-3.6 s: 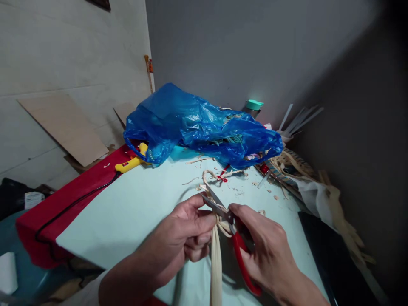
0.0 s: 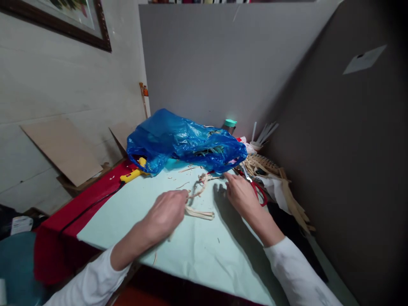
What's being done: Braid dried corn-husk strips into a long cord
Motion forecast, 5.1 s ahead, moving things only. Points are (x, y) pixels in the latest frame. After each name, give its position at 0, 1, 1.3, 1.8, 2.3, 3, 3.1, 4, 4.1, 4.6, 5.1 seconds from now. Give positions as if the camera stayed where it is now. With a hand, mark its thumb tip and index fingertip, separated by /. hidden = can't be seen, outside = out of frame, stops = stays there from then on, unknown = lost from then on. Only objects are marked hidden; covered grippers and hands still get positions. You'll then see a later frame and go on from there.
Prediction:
braided corn-husk cord: (198, 189) (206, 180) (205, 182) (207, 187) (207, 186) (205, 190) (207, 195) (204, 184) (204, 184) (217, 172) (215, 173)
red twist tie: hidden (215, 167) (213, 170) (218, 172) (217, 174) (216, 171) (215, 167) (210, 169) (211, 170) (213, 172) (216, 175)
left hand: (185, 203)/(186, 213) (211, 177)/(212, 177) (209, 174)/(217, 175) (217, 181)/(216, 178) (216, 181)/(216, 179) (215, 184)/(214, 181) (214, 187)/(214, 182) (210, 181)/(208, 177) (211, 180)/(208, 177) (213, 185)/(213, 184) (216, 181)/(216, 185)
right hand: (229, 183)/(224, 179) (217, 175)/(218, 172) (218, 176)/(216, 167) (227, 173)/(234, 160) (225, 175)/(225, 173) (224, 171)/(226, 168) (222, 172)/(222, 169) (215, 176)/(212, 181) (215, 177)/(213, 182) (217, 180)/(216, 183) (215, 184)/(213, 187)

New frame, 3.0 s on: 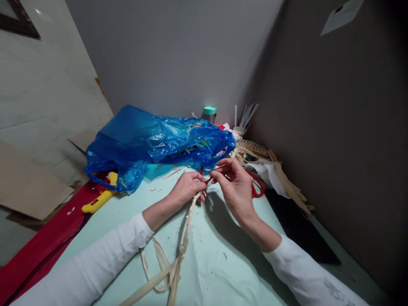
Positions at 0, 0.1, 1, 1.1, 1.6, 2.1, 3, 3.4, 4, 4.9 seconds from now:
braided corn-husk cord: (196, 197) (200, 202) (194, 190) (194, 190) (206, 173) (204, 174) (210, 173) (219, 172) (203, 156) (224, 151)
red twist tie: (205, 178) (203, 173) (197, 174) (199, 175) (202, 177) (206, 181) (206, 172) (209, 172) (209, 170) (222, 167)
left hand: (207, 187)/(205, 183) (206, 190)/(205, 185) (201, 185)/(197, 180) (201, 183)/(197, 179) (205, 188)/(205, 187) (207, 183)/(208, 188) (207, 185)/(208, 190) (211, 184)/(209, 194) (205, 163)/(206, 165) (211, 186)/(210, 191)
right hand: (215, 172)/(216, 167) (212, 173)/(211, 169) (205, 179)/(203, 185) (204, 179)/(204, 185) (208, 182)/(207, 186) (206, 187)/(205, 191) (212, 179)/(209, 175) (211, 175)/(215, 179) (201, 181)/(201, 184) (216, 170)/(220, 176)

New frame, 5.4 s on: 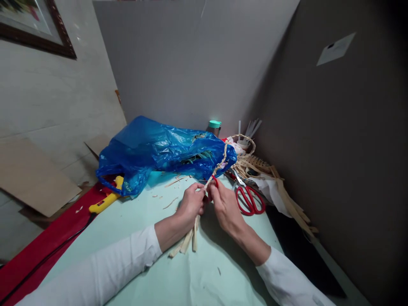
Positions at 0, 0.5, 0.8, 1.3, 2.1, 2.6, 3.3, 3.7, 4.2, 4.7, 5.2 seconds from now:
braided corn-husk cord: (222, 162) (197, 231) (232, 178) (214, 166) (208, 157) (210, 157) (209, 157) (212, 159) (221, 162) (228, 170) (195, 155)
red twist tie: (214, 182) (201, 173) (190, 170) (193, 181) (200, 178) (212, 182) (211, 181) (210, 190) (204, 184) stops
left hand: (206, 189)/(208, 191) (208, 198)/(206, 203) (199, 192)/(198, 195) (200, 189)/(196, 189) (204, 190)/(202, 192) (204, 188)/(201, 194) (201, 193)/(200, 194) (203, 195)/(204, 195) (206, 199)/(208, 202) (203, 198)/(201, 205) (199, 191)/(197, 199)
right hand: (214, 185)/(209, 192) (200, 175)/(197, 184) (191, 174)/(190, 174) (200, 189)/(202, 193) (201, 182)/(201, 185) (202, 187)/(205, 190) (206, 189)/(207, 191) (200, 193)/(206, 197) (204, 193)/(205, 195) (206, 193)/(205, 192) (204, 196)/(203, 198)

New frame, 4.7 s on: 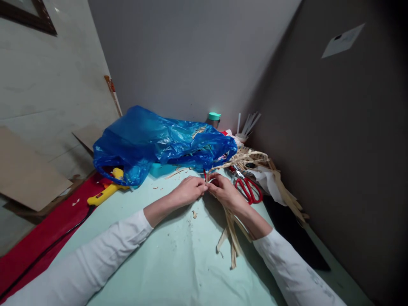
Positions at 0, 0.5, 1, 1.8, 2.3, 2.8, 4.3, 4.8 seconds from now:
braided corn-husk cord: (229, 162) (197, 147) (197, 148) (211, 152) (223, 156) (231, 186) (204, 135) (210, 130)
red twist tie: (206, 177) (205, 177) (204, 178) (210, 176) (204, 179) (205, 177) (202, 188) (202, 186)
left hand: (205, 189)/(203, 196) (201, 183)/(199, 190) (197, 168)/(197, 172) (211, 184)/(212, 176) (195, 189)/(202, 189) (199, 181)/(205, 181) unknown
right hand: (207, 184)/(206, 183) (206, 188)/(204, 189) (207, 186)/(208, 189) (208, 185)/(209, 190) (204, 185)/(207, 182) (204, 184)/(206, 185) (205, 191)/(202, 186) (201, 190)/(203, 190)

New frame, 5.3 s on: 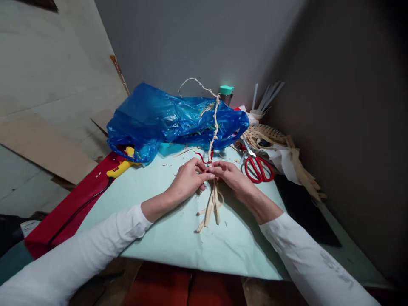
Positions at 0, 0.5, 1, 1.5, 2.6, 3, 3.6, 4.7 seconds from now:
left hand: (215, 176)/(207, 171) (218, 184)/(216, 181) (213, 187)/(214, 187) (220, 184)/(213, 178) (213, 179)/(211, 175) (213, 179)/(213, 174) (213, 176)/(216, 175) (214, 179)/(211, 179)
right hand: (208, 169)/(210, 170) (208, 168)/(208, 169) (210, 178)/(211, 180) (213, 178)/(216, 184) (209, 181)/(212, 187) (210, 180)/(213, 185) (210, 178)/(217, 191) (209, 188)/(216, 192)

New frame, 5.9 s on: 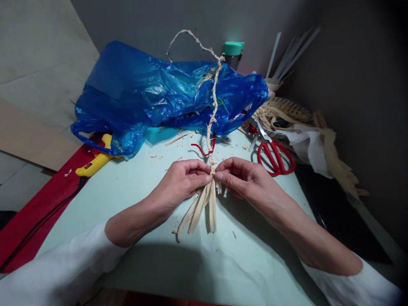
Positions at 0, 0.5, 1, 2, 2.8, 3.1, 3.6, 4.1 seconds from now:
braided corn-husk cord: (215, 100) (218, 96) (218, 96) (220, 96) (225, 98) (228, 102) (223, 98) (227, 97)
left hand: (216, 177)/(214, 175) (215, 174)/(216, 170) (212, 178)/(213, 177) (221, 180)/(214, 178) (222, 183)/(220, 180) (217, 181)/(211, 186) (212, 182)/(215, 186) (216, 180)/(220, 185)
right hand: (214, 173)/(217, 177) (215, 174)/(219, 183) (214, 173)/(214, 182) (214, 175)/(219, 181) (220, 184)/(219, 190) (218, 186)/(221, 199) (215, 201)/(208, 198) (214, 179)/(214, 189)

